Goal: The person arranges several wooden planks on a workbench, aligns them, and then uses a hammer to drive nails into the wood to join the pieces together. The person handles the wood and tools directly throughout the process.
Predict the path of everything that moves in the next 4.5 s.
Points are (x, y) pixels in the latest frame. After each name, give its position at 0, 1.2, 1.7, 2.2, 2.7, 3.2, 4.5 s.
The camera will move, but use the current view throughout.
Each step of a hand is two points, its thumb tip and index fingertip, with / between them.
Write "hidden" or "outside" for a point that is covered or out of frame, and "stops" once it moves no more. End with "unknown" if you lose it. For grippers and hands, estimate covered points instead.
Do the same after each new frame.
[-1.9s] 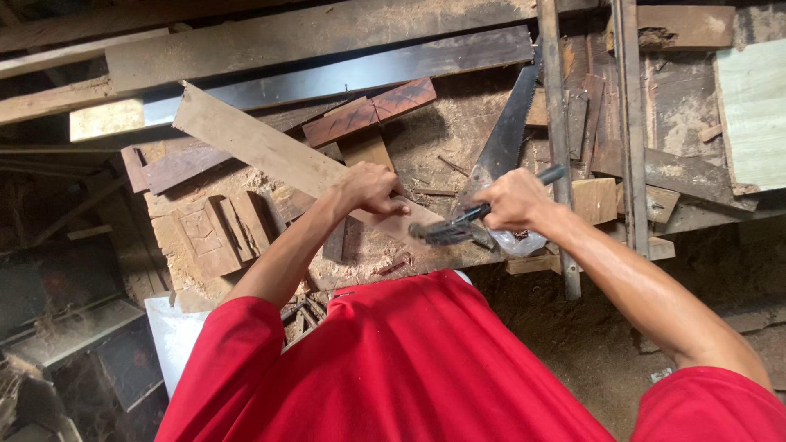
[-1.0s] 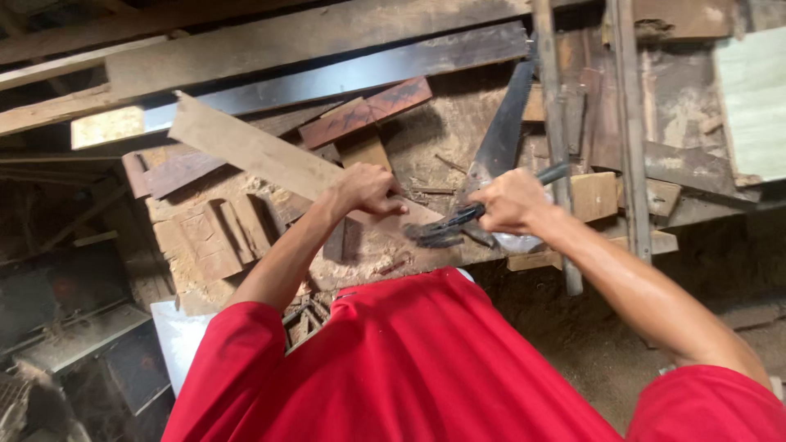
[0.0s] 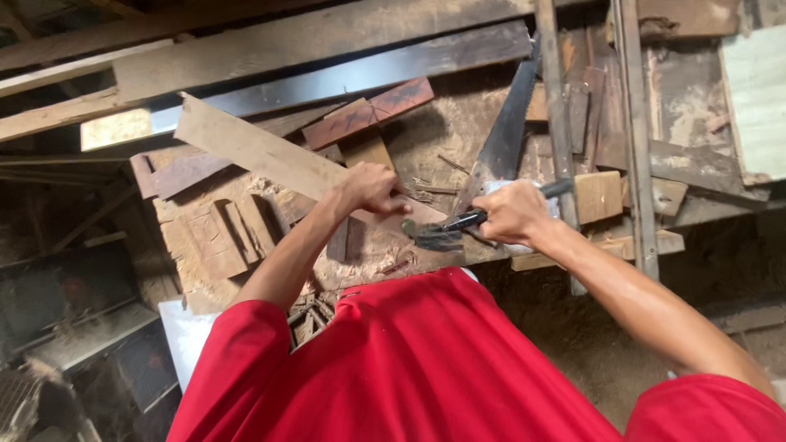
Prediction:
claw hammer with black handle: (473, 219) (484, 218) (467, 233) (471, 230) (479, 225) (465, 241) (470, 244)
right hand: (485, 222)/(487, 221) (501, 219)/(503, 220) (484, 232)/(492, 233) (485, 229)/(485, 228) (493, 228)/(480, 216) (461, 233)/(481, 237) (482, 229)/(480, 232)

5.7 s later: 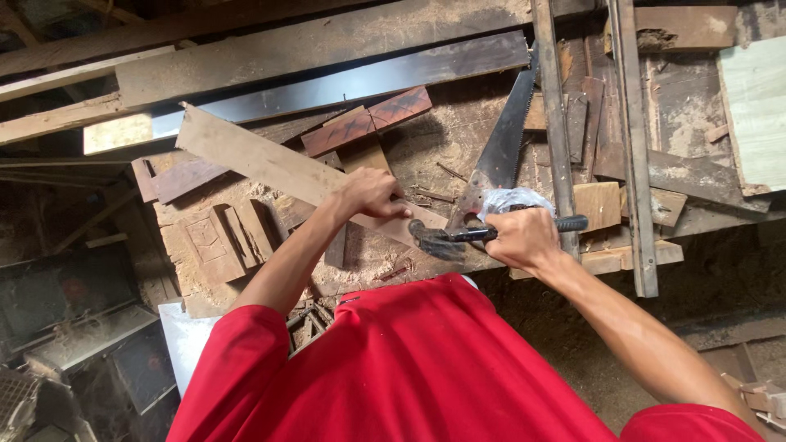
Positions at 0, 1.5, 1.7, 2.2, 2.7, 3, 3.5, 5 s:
claw hammer with black handle: (481, 235) (475, 250) (478, 251) (480, 238) (486, 245) (473, 254) (475, 249) (487, 238)
right hand: (496, 227)/(489, 229) (492, 238)/(499, 250) (483, 231)/(499, 243) (492, 232)/(490, 235) (502, 245)/(489, 236) (488, 241)/(497, 251) (494, 249)/(497, 251) (500, 235)/(504, 244)

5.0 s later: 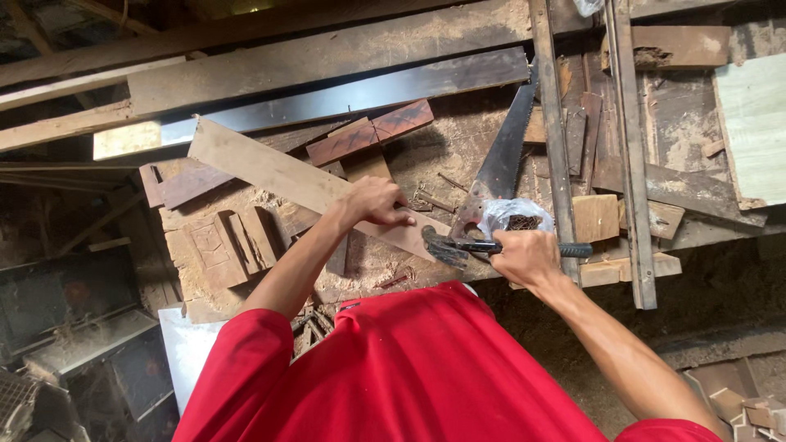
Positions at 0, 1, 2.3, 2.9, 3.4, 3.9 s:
claw hammer with black handle: (489, 247) (486, 242) (485, 250) (486, 252) (483, 253) (477, 263)
right hand: (502, 243)/(506, 253) (493, 238)/(500, 249) (499, 250)/(489, 245) (491, 250)/(491, 254) (487, 242)/(501, 258) (490, 255)/(487, 260)

